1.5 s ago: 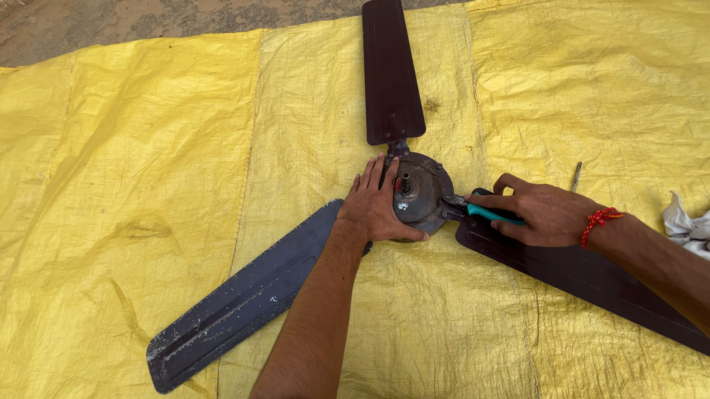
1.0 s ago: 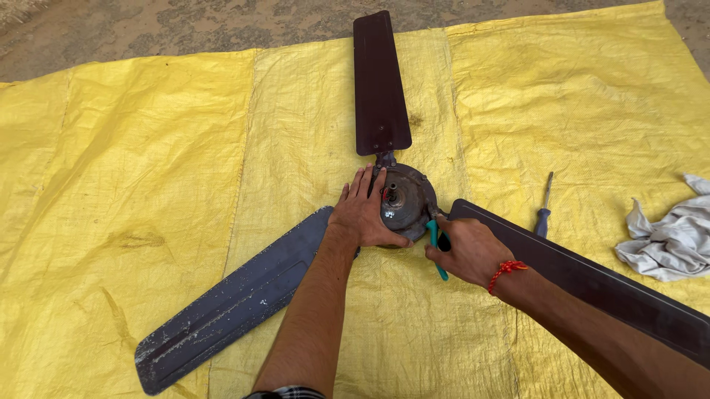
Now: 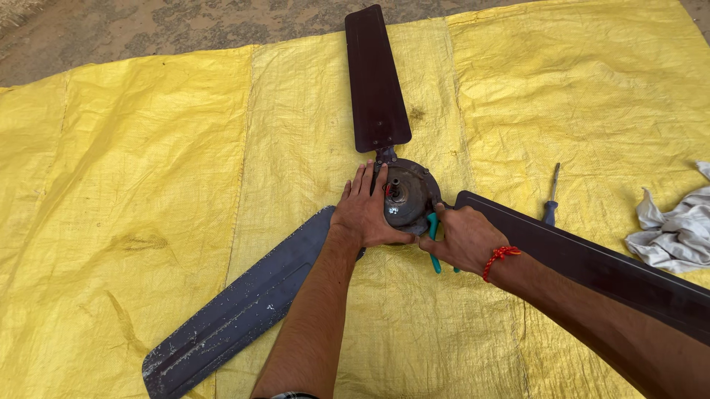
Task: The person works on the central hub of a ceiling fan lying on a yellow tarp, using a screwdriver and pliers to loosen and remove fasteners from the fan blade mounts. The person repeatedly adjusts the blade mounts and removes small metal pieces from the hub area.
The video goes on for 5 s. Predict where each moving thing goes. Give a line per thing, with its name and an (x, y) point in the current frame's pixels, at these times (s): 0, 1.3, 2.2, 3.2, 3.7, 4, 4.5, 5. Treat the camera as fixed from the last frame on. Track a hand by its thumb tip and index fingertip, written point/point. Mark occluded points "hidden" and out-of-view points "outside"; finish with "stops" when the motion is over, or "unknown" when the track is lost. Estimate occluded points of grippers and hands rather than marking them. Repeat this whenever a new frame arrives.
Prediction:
teal-handled pliers: (434, 229) (448, 221) (433, 222) (435, 224) (470, 213) (453, 221) (450, 222) (463, 221)
right hand: (425, 244)/(444, 214) (444, 240)/(453, 210) (420, 235)/(441, 211) (429, 242)/(448, 214) (477, 234)/(456, 203) (448, 242)/(449, 203) (441, 245)/(450, 214) (463, 244)/(455, 207)

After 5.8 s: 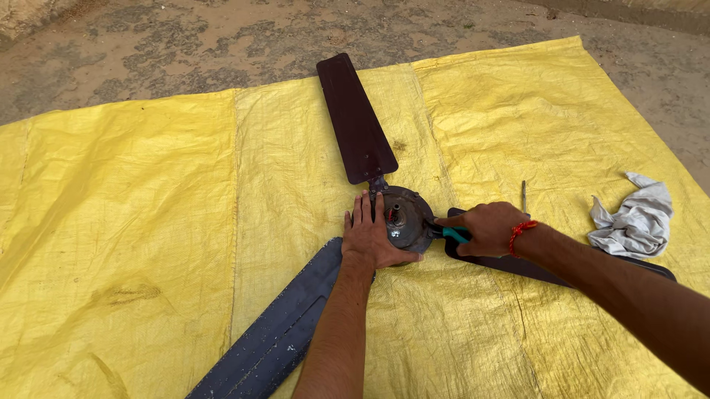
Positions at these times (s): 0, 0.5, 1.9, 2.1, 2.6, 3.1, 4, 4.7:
teal-handled pliers: (449, 233) (426, 241) (393, 267) (393, 268) (364, 275) (395, 267) (375, 275) (370, 278)
left hand: (420, 264)/(378, 192) (422, 261)/(375, 193) (375, 247)/(347, 243) (377, 251)/(350, 246) (373, 246)/(346, 239) (370, 249)/(349, 241) (362, 256)/(353, 248) (362, 257)/(352, 253)
right hand: (459, 253)/(438, 223) (414, 257)/(436, 227) (394, 278)/(378, 246) (393, 279)/(380, 246) (353, 283)/(378, 251) (394, 279)/(381, 246) (366, 282)/(382, 247) (360, 289)/(383, 249)

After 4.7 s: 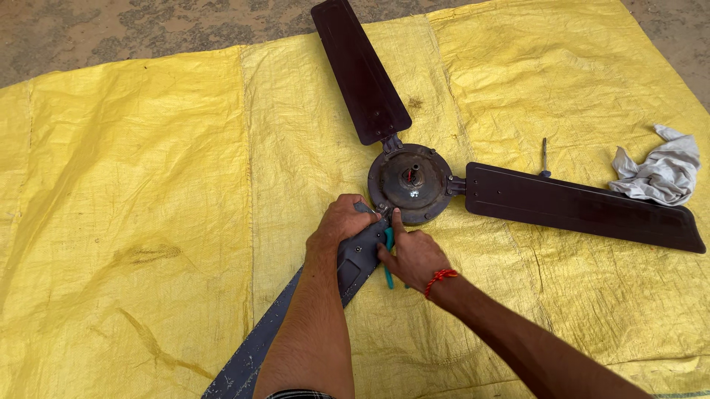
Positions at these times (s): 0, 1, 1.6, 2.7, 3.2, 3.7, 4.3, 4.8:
teal-handled pliers: (389, 239) (410, 233) (403, 230) (398, 225) (394, 227) (387, 229) stops
left hand: (380, 221)/(368, 217) (385, 218)/(353, 203) (385, 217)/(354, 204) (379, 200)/(368, 202) (377, 206)/(373, 205) (377, 203)/(373, 205) (361, 194)/(366, 206) (361, 205)/(352, 205)
right hand: (381, 250)/(401, 212) (408, 244)/(399, 205) (392, 238)/(399, 206) (389, 234)/(400, 199) (387, 236)/(392, 200) (381, 250)/(395, 197) (372, 246)/(388, 208) (375, 246)/(393, 198)

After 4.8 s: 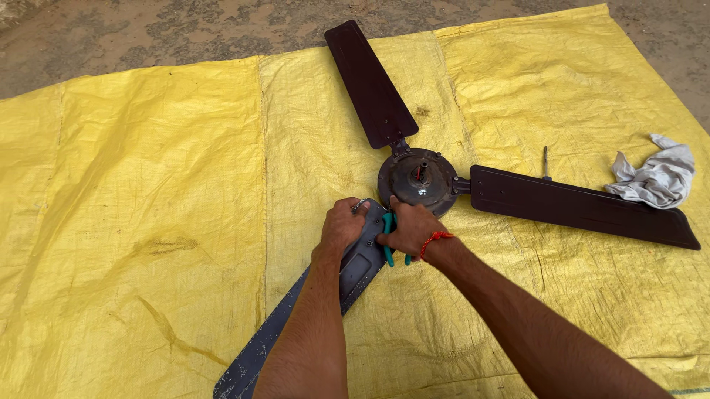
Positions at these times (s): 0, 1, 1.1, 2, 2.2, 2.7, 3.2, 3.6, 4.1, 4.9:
teal-handled pliers: (389, 226) (392, 224) (387, 226) (393, 230) (393, 228) (394, 220) (386, 215) (376, 204) (376, 208) (376, 192)
left hand: (367, 205)/(358, 206) (363, 203)/(362, 206) (364, 203)/(362, 206) (389, 206)/(370, 211) (413, 225)/(384, 221) (397, 229)/(386, 207) (399, 229)/(395, 205) (383, 221)/(393, 204) (389, 220)/(393, 201) (377, 210)/(395, 199)
right hand: (380, 241)/(397, 198) (382, 239)/(396, 200) (375, 240)/(399, 196) (388, 242)/(404, 201) (408, 246)/(410, 204) (425, 236)/(438, 216) (427, 208)/(417, 220) (417, 214)/(423, 221) stops

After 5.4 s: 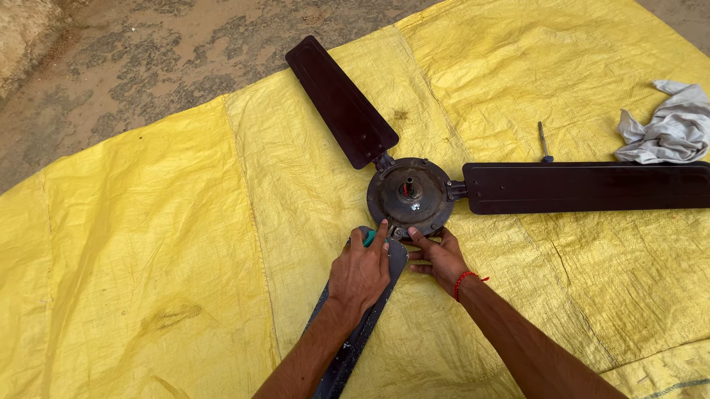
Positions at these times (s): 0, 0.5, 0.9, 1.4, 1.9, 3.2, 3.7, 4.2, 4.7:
teal-handled pliers: (369, 237) (363, 233) (361, 229) (382, 245) (374, 228) (360, 236) (361, 233) (365, 241) (361, 227)
left hand: (387, 249)/(383, 223) (372, 252)/(376, 228) (367, 250)/(379, 225) (396, 263)/(392, 235) (375, 252)/(393, 231) (370, 256)/(374, 228) (374, 249)/(379, 225) (381, 256)/(377, 229) (368, 246)/(383, 222)

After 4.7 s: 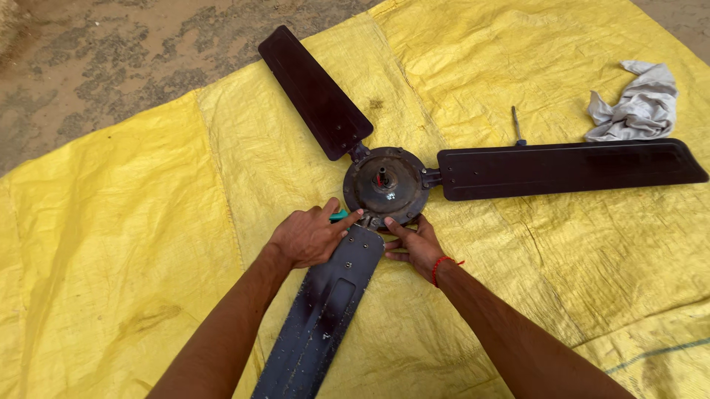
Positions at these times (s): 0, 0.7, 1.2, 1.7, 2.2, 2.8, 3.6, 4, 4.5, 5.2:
teal-handled pliers: (339, 216) (346, 227) (352, 209) (415, 149) (390, 142) (400, 138) (399, 141) (403, 152) (385, 165) (397, 155)
left hand: (347, 235)/(362, 211) (352, 241)/(359, 215) (357, 222)/(340, 194) (400, 140)/(397, 163) (418, 195)/(350, 157) (411, 211)/(354, 157) (410, 225)/(355, 163) (412, 221)/(357, 161) stops
right hand: (387, 220)/(399, 215) (388, 221)/(400, 218) (390, 233)/(393, 238) (417, 183)/(415, 148) (404, 152)/(369, 135) (423, 148)/(375, 148) (433, 139)/(380, 153) (428, 170)/(383, 149) (396, 185)/(375, 151) (415, 177)/(385, 150)

